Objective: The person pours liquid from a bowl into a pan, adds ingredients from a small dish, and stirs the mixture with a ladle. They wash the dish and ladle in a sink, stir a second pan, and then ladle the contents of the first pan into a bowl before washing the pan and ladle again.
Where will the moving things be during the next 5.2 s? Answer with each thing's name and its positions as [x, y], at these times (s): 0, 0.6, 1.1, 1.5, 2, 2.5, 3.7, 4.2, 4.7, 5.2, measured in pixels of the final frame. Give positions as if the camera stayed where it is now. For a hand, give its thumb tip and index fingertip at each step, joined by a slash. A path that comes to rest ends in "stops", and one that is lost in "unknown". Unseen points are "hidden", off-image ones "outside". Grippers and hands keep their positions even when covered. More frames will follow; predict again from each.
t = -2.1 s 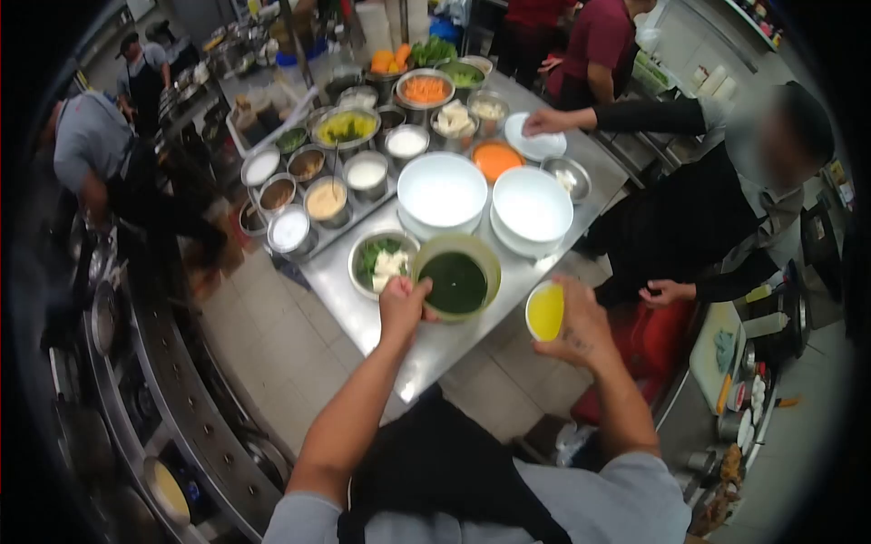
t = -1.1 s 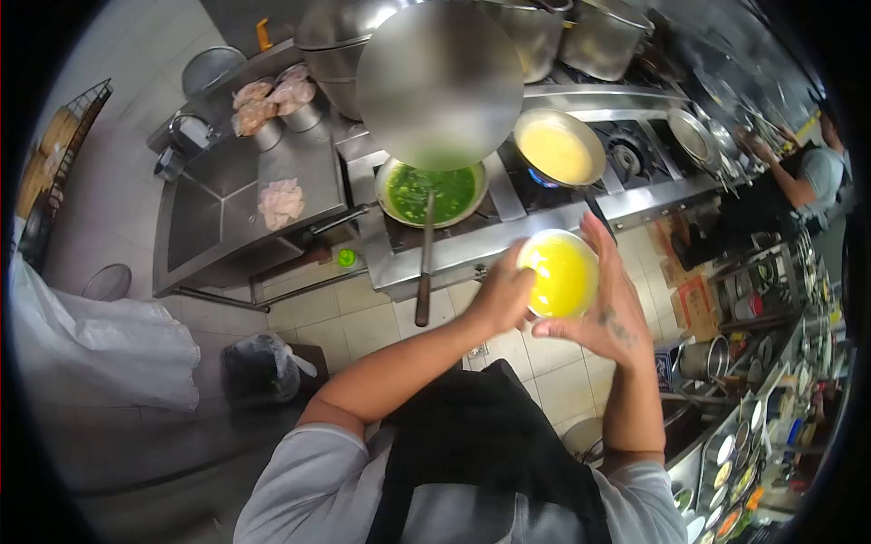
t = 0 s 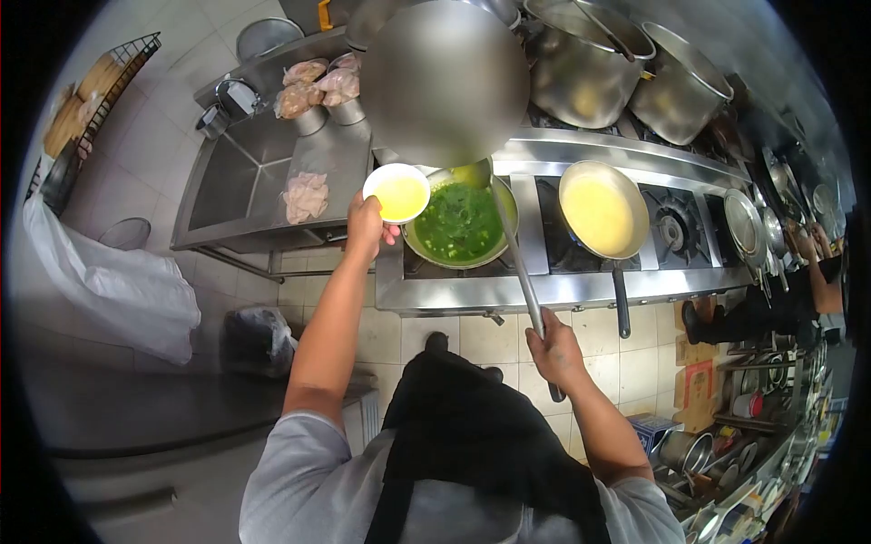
white bowl of yellow liquid: [397, 193] [412, 171] [412, 163] [410, 159] [410, 137] [404, 119] [374, 197] [356, 231] [330, 247] [327, 258]
long ladle with wooden grip: [516, 258] [478, 257] [470, 250] [470, 252] [481, 260] [488, 268] [514, 276] [493, 272] [496, 241] [481, 283]
left hand: [378, 197]/[383, 188] [392, 169]/[396, 159] [391, 161]/[398, 152] [392, 158]/[402, 153] [389, 140]/[405, 140] [382, 121]/[399, 123] [355, 207]/[374, 200] [334, 243]/[351, 229] [310, 258]/[326, 243] [308, 269]/[324, 254]
right hand: [534, 327]/[539, 311] [507, 322]/[499, 318] [497, 309]/[491, 309] [499, 310]/[491, 310] [507, 314]/[499, 313] [514, 324]/[505, 324] [536, 328]/[531, 328] [510, 326]/[509, 327] [500, 286]/[498, 286] [486, 343]/[485, 341]

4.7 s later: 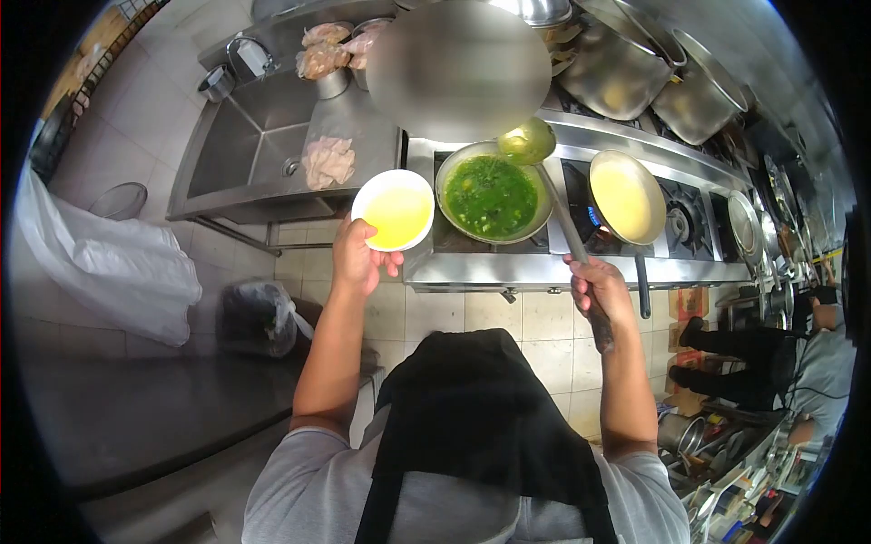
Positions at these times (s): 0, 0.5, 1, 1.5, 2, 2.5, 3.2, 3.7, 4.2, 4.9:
white bowl of yellow liquid: [393, 211] [389, 223] [388, 233] [410, 242] [464, 239] [532, 249] [624, 457] outside outside hidden
small steel dish: hidden hidden hidden hidden hidden outside outside outside outside [609, 342]
long ladle with wooden grip: [562, 218] [547, 257] [569, 251] [560, 242] [510, 226] [509, 257] [504, 224] stops
left hand: [372, 222]/[385, 206] [369, 234]/[383, 219] [367, 244]/[383, 228] [388, 251]/[403, 236] [445, 249]/[458, 233] [519, 248]/[526, 239] [620, 445]/[627, 440] outside outside/[622, 538] [579, 335]/[579, 318]
right hand: [574, 260]/[568, 261] [560, 315]/[555, 314] [569, 306]/[569, 310] [575, 305]/[577, 310] [557, 293]/[559, 275] [543, 315]/[573, 296] [618, 485]/[610, 480] outside outside [616, 435]/[624, 423]

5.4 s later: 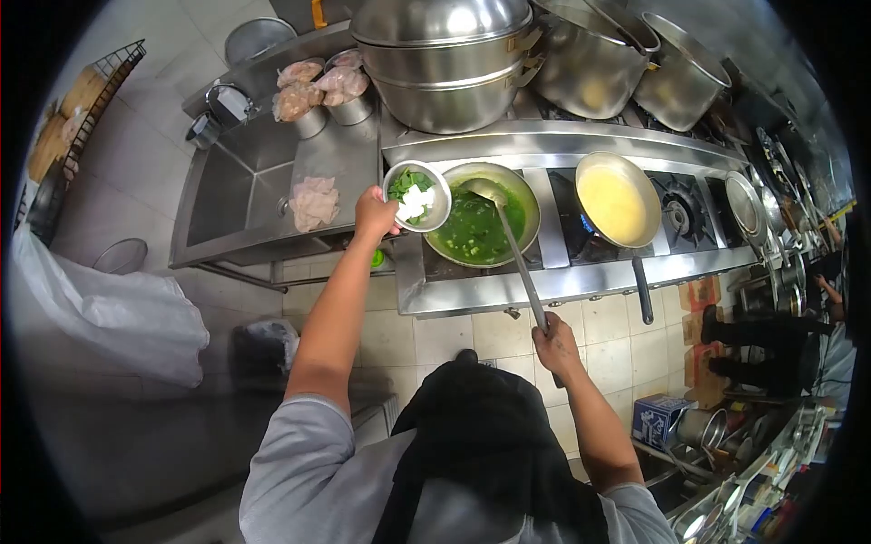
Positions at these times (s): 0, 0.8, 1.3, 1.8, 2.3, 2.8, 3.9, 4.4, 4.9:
small steel dish: [416, 196] [478, 177] [442, 194] [453, 204] [455, 191] [373, 167] [214, 183] [230, 146] [233, 146]
long ladle with wooden grip: [520, 265] [538, 264] [522, 253] [528, 246] stops
left hand: [397, 199]/[390, 199] [453, 179]/[452, 170] [423, 204]/[419, 202] [428, 212]/[423, 208] [433, 207]/[430, 203] [359, 191]/[361, 186] [207, 193]/[210, 193] [225, 158]/[226, 159] [225, 148]/[226, 141]
right hand: [538, 325]/[542, 315] [575, 309]/[573, 312] [576, 301]/[577, 287] [524, 258]/[523, 233] [466, 226]/[463, 214] [489, 189]/[495, 181] [255, 116]/[256, 114] [228, 160]/[226, 156] [246, 116]/[247, 108]

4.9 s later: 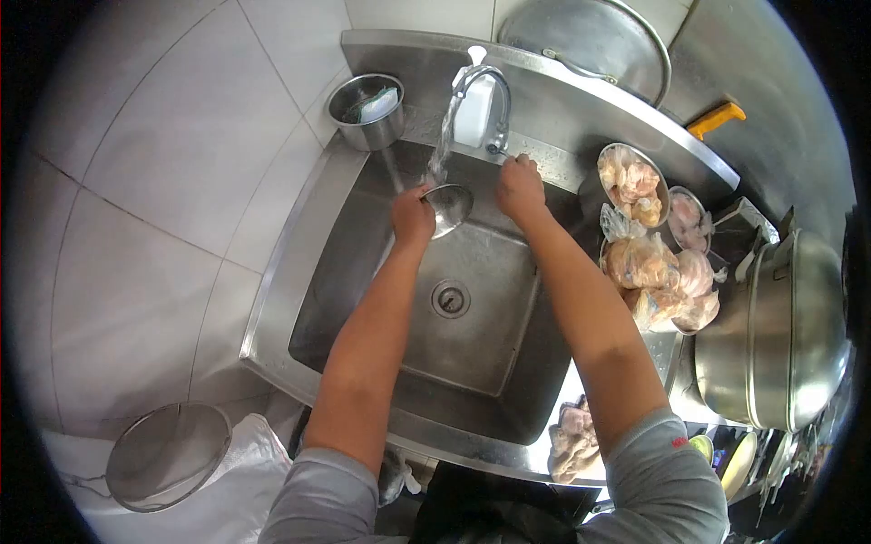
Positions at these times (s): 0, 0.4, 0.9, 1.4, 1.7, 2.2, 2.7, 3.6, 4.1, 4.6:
small steel dish: [446, 209] [450, 303] [414, 429] [693, 538] hidden outside outside hidden hidden hidden
left hand: [422, 198]/[428, 183] [426, 301]/[441, 290] [423, 452]/[409, 421] outside outside outside outside outside outside outside
right hand: [505, 173]/[509, 156] [485, 234]/[478, 208] outside/[686, 541] outside outside outside outside unknown

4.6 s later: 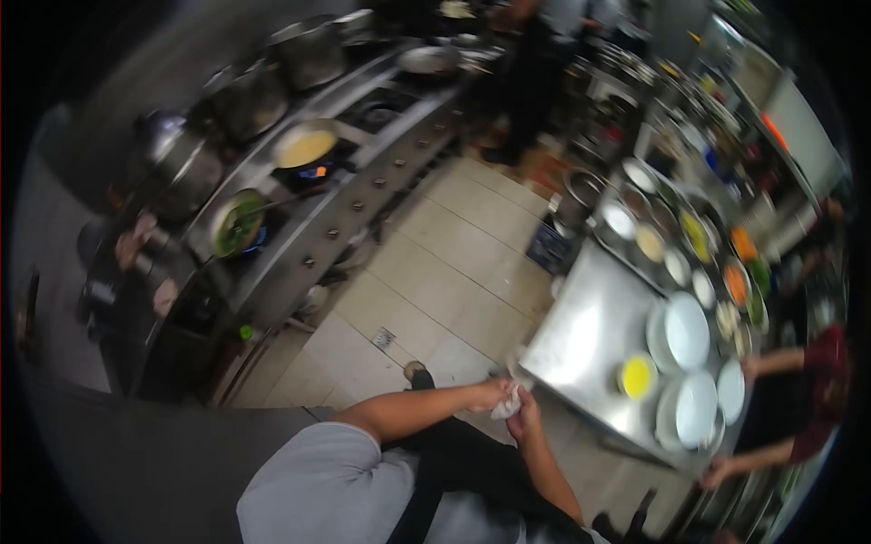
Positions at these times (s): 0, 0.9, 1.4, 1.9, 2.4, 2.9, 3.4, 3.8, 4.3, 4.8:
long steel ladle with brass-toned cup: hidden [235, 68] [233, 62] [227, 57] [254, 104] [317, 109] [427, 244] [485, 243] [541, 228] [562, 238]
small metal spoon: hidden hidden hidden hidden hidden hidden [689, 231] [677, 237] [696, 273] [691, 280]
left hand: [511, 395]/[520, 386] [299, 332]/[301, 332] [333, 313]/[332, 320] [378, 349]/[381, 349] [227, 201]/[229, 198] [315, 152]/[326, 136] [410, 260]/[421, 259] [462, 263]/[477, 261] [527, 234]/[531, 238] [553, 236]/[558, 243]
right hand: [522, 382]/[508, 378] [437, 190]/[436, 198] [240, 62]/[245, 50] [228, 57]/[229, 59] [251, 146]/[256, 142] [334, 199]/[345, 180] [692, 230]/[698, 239] [686, 229]/[684, 233] [716, 278]/[707, 277] [714, 294]/[704, 290]

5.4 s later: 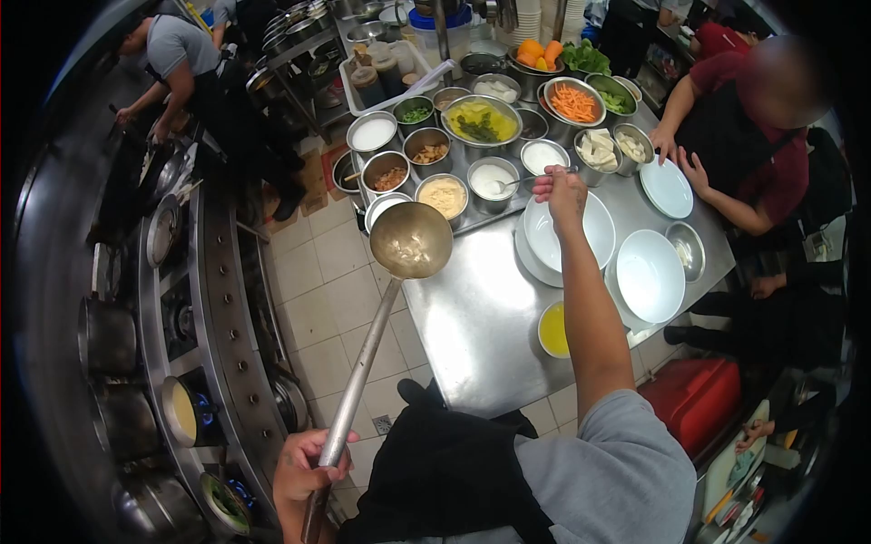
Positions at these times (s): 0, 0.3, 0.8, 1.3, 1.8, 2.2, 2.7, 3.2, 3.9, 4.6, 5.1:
long steel ladle with brass-toned cup: [365, 356] [383, 364] [381, 377] [354, 388] [353, 391] [353, 389] [345, 397] [345, 395] [343, 414] [160, 411] [172, 411]
small metal spoon: [524, 180] [522, 180] [470, 185] [468, 189] [471, 195] [469, 192] [406, 196] [415, 195] [513, 166] hidden hidden
left hand: [336, 470]/[351, 433] [347, 474]/[365, 438] [355, 475]/[371, 442] [339, 484]/[352, 452] [339, 483]/[353, 452] [342, 478]/[354, 448] [340, 479]/[351, 449] [342, 478]/[351, 449] [340, 494]/[351, 465] [191, 433]/[188, 411] [187, 463]/[190, 454]
right hand: [558, 161]/[543, 167] [564, 163]/[551, 168] [502, 165]/[489, 172] [502, 163]/[489, 174] [506, 169]/[495, 178] [509, 167]/[495, 175] [425, 167]/[419, 175] [455, 160]/[444, 171] [519, 140]/[517, 143] [204, 448]/[208, 443] [196, 411]/[195, 406]

